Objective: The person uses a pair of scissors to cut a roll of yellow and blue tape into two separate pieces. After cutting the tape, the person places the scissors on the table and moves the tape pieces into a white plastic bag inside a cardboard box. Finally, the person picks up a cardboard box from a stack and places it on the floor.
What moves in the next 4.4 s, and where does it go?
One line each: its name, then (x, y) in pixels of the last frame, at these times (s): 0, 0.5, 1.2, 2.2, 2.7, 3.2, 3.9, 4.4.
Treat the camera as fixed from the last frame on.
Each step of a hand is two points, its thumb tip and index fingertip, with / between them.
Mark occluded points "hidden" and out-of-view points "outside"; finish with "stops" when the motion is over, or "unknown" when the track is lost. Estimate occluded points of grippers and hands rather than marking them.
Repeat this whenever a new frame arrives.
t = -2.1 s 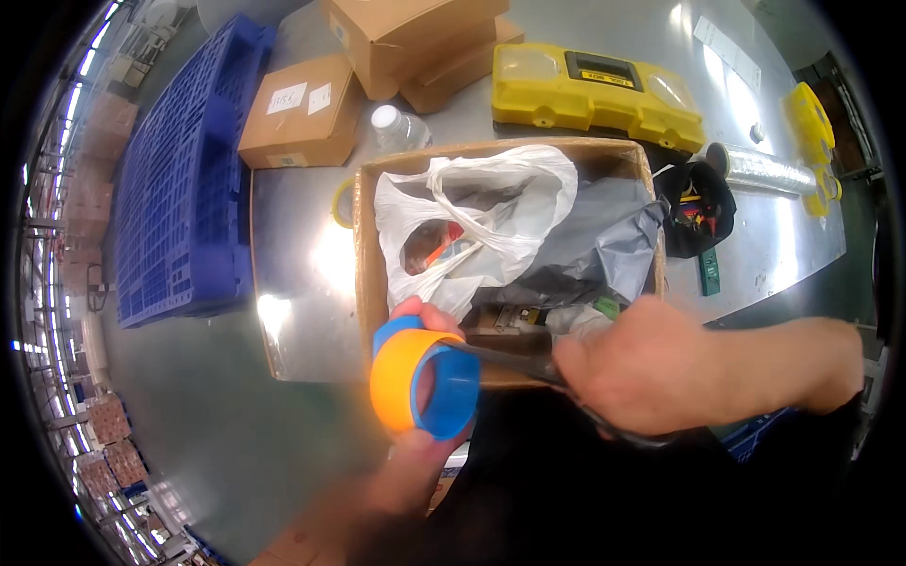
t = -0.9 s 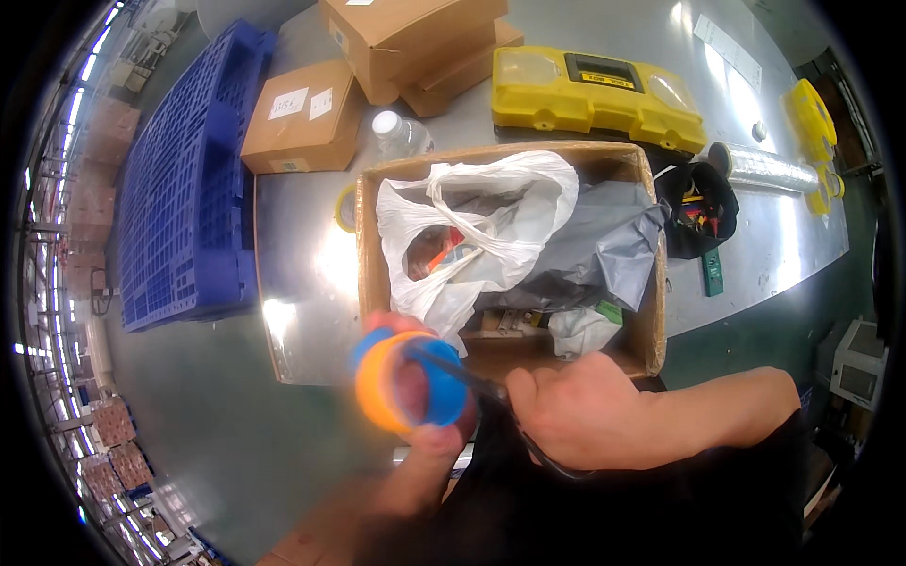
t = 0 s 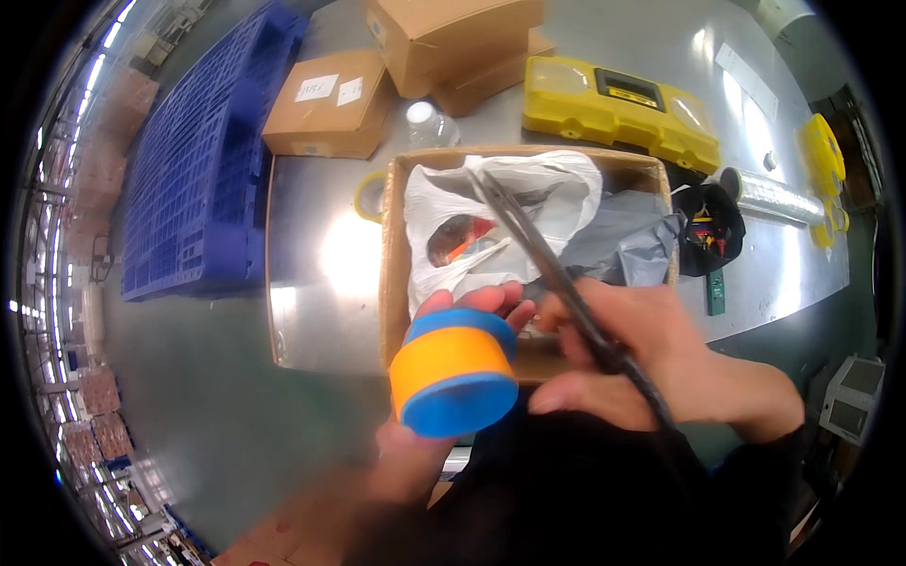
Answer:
black-handled scissors: (566, 293) (555, 309) (569, 336) (592, 352) (586, 355) (654, 413) (619, 419) (627, 404)
orange-yellow tape roll: (452, 374) (466, 389) (537, 389) (555, 398) (532, 403) (511, 444) (522, 452) (529, 445)
blue plastic tape holder ring: (457, 391) (473, 402) (533, 398) (543, 407) (530, 403) (512, 445) (523, 451) (529, 443)
left hand: (387, 451)/(429, 290) (428, 435)/(506, 297) (568, 410)/(534, 348) (574, 424)/(558, 356) (566, 438)/(507, 339) (517, 500)/(520, 379) (525, 504)/(541, 396) (524, 492)/(559, 389)
right hand: (540, 398)/(557, 338) (524, 417)/(500, 326) (557, 398)/(530, 357) (584, 378)/(560, 389) (575, 392)/(555, 383) (680, 431)/(670, 387) (665, 389)/(680, 366) (682, 376)/(680, 358)

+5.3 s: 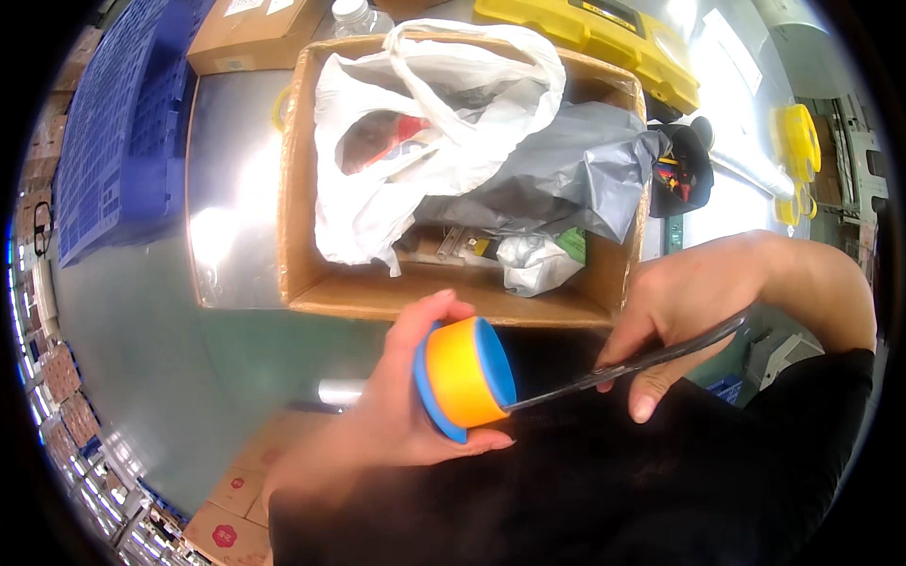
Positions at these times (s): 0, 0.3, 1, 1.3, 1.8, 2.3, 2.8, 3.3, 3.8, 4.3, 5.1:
black-handled scissors: (630, 366) (615, 380) (598, 372) (585, 388) (577, 393) (585, 411) (568, 399) (573, 402) (587, 389) (588, 390) (596, 411)
orange-yellow tape roll: (463, 372) (433, 369) (396, 356) (391, 355) (415, 359) (396, 360) (398, 349) (426, 360) (470, 389) (477, 407) (468, 397)
blue plastic tape holder ring: (474, 371) (438, 368) (412, 355) (401, 353) (401, 358) (412, 363) (406, 348) (411, 360) (470, 379) (485, 402) (458, 394)
left hand: (499, 444)/(439, 286) (469, 453)/(438, 300) (282, 377)/(407, 247) (308, 419)/(392, 223) (395, 459)/(421, 243) (276, 363)/(415, 261) (309, 405)/(401, 237) (418, 426)/(436, 265) (436, 381)/(503, 306) (449, 370)/(504, 353) (491, 463)/(491, 330)
right hand: (634, 421)/(616, 388) (623, 440)/(598, 408) (615, 433)/(563, 415) (598, 433)/(556, 424) (585, 428)/(553, 431) (603, 462)/(557, 446) (574, 431)/(546, 433) (575, 442)/(555, 433) (599, 427)/(582, 422) (604, 424)/(583, 423) (621, 433)/(600, 461)

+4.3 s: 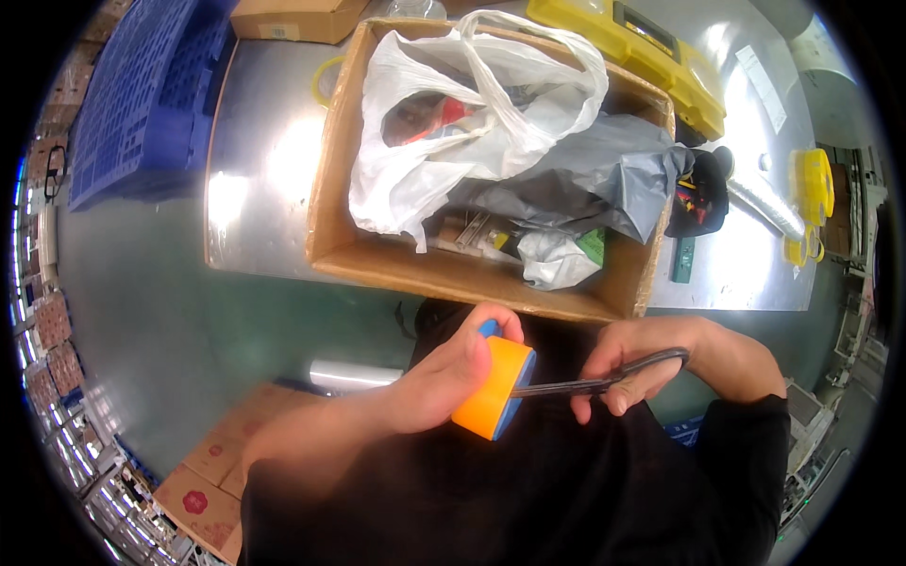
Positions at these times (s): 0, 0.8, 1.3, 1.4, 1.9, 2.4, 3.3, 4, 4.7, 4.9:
black-handled scissors: (597, 386) (608, 403) (584, 386) (581, 378) (571, 361) (547, 336) (524, 333) (589, 228) (530, 244) (539, 250)
orange-yellow tape roll: (491, 388) (488, 372) (474, 341) (473, 325) (468, 286) (458, 263) (426, 268) (436, 284) (475, 352) (479, 368)
blue plastic tape holder ring: (500, 383) (479, 368) (470, 337) (471, 323) (460, 283) (458, 265) (446, 269) (460, 286) (501, 347) (512, 364)
left hand: (473, 342)/(519, 340) (497, 447)/(524, 303) (490, 438)/(471, 291) (488, 428)/(461, 258) (497, 377)/(430, 222) (448, 307)/(404, 176) (409, 318)/(372, 188) (384, 412)/(384, 171) (507, 401)/(523, 303) (514, 412)/(538, 308)
right hand: (611, 419)/(587, 420) (633, 423)/(603, 457) (601, 418)/(570, 445) (603, 407)/(570, 439) (586, 385)/(553, 430) (546, 365)/(523, 399) (530, 364)/(508, 406) (504, 353)/(525, 216) (492, 398)/(484, 251) (491, 406)/(496, 256)

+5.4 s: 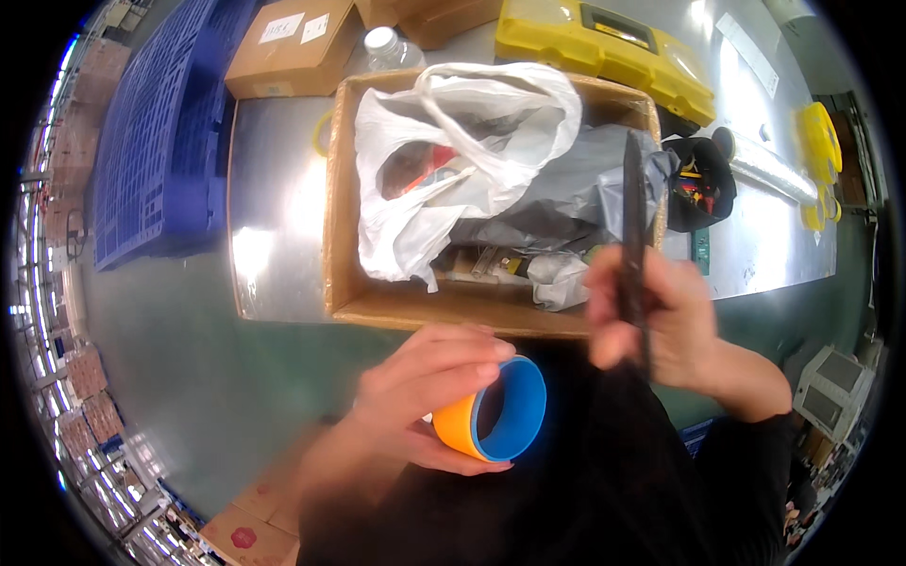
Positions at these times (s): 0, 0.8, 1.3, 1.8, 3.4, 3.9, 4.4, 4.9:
black-handled scissors: (634, 276) (620, 388) (620, 389) (567, 396) (534, 350) (579, 346) (506, 357) (542, 325)
orange-yellow tape roll: (474, 415) (468, 431) (483, 429) (452, 402) (432, 347) (433, 364) (402, 348) (391, 337)
blue plastic tape holder ring: (500, 410) (487, 432) (500, 431) (472, 403) (452, 343) (452, 366) (424, 346) (411, 341)
left hand: (511, 449)/(506, 365) (481, 475)/(498, 391) (492, 474)/(523, 374) (482, 464)/(443, 361) (461, 398)/(379, 272) (438, 427)/(417, 257) (398, 394)/(358, 269) (336, 378)/(363, 241)
right hand: (577, 378)/(582, 281) (637, 412)/(618, 363) (645, 417)/(662, 373) (565, 442)/(585, 401) (525, 387)/(556, 352) (582, 381)/(612, 348) (506, 383)/(550, 364) (551, 359)/(575, 329)

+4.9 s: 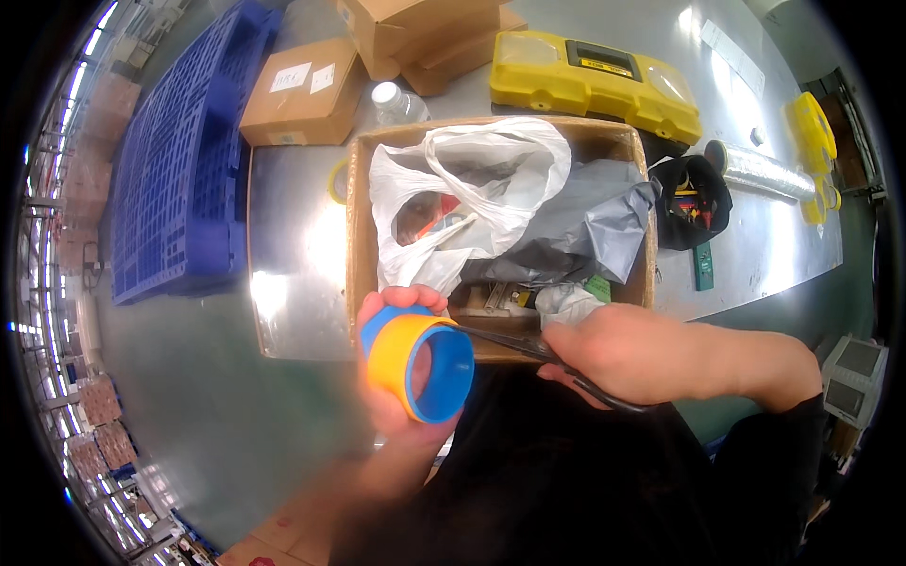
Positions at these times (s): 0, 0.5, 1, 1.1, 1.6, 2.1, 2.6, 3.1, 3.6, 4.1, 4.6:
black-handled scissors: (544, 350) (492, 372) (592, 277) (560, 260) (538, 298) (534, 321) (528, 339) (586, 328) (644, 385) (626, 414) (562, 402)
orange-yellow tape roll: (411, 365) (400, 368) (434, 354) (457, 361) (467, 350) (496, 366) (514, 382) (517, 394) (509, 398) (522, 407) (484, 388)
blue plastic tape holder ring: (428, 368) (414, 367) (439, 367) (462, 372) (470, 362) (492, 387) (509, 405) (521, 404) (505, 413) (511, 429) (492, 396)
left hand: (364, 401)/(382, 285) (363, 405)/(350, 310) (352, 342)/(393, 290) (379, 347)/(424, 306) (519, 369)/(424, 313) (522, 398)/(470, 362) (534, 417)/(504, 381) (544, 434)/(508, 362) (513, 418)/(513, 386) (517, 425)/(520, 392) (511, 403)/(459, 336)
right hand: (553, 378)/(574, 351) (528, 389)/(535, 372) (563, 363)/(562, 304) (522, 369)/(519, 292) (512, 389)/(504, 305) (523, 395)/(517, 323) (530, 399)/(521, 337) (568, 398)/(559, 326) (660, 441)/(636, 353) (637, 462)/(650, 400) (566, 443)/(592, 393)

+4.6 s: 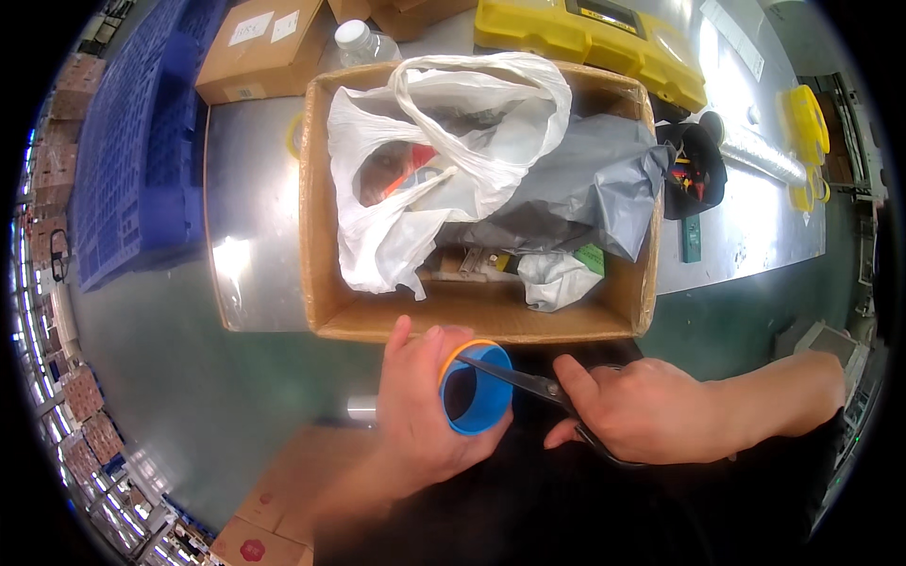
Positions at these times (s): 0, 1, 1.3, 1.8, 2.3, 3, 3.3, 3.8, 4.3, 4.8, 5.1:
black-handled scissors: (555, 391) (575, 392) (551, 401) (527, 403) (692, 357) (745, 240) (747, 273) (779, 322) (800, 335) (799, 287) (704, 335)
orange-yellow tape roll: (467, 379) (494, 361) (502, 355) (485, 353) (463, 351) (362, 337) (371, 232) (333, 135) (772, 319) (719, 312) (617, 373)
blue plastic tape holder ring: (477, 389) (513, 415) (505, 393) (497, 379) (461, 350) (644, 320) (683, 329) (743, 350) (784, 333) (740, 309) (647, 355)
left hand: (495, 389)/(438, 325) (503, 417)/(522, 342) (501, 390)/(494, 318) (508, 372)/(461, 302) (520, 368)/(399, 274) (282, 411)/(335, 224) (295, 233)/(372, 192) (401, 137)/(392, 130) (784, 323)/(766, 311) (731, 317)/(729, 305) (636, 371)/(628, 359)
right hand: (560, 438)/(587, 381) (638, 445)/(647, 405) (601, 454)/(611, 424) (569, 461)/(581, 430) (687, 363)/(693, 338) (716, 283)/(697, 230) (732, 297)/(719, 268) (765, 334)/(761, 315) (793, 336)/(796, 321) (779, 305)/(791, 277) (728, 351)/(715, 317)

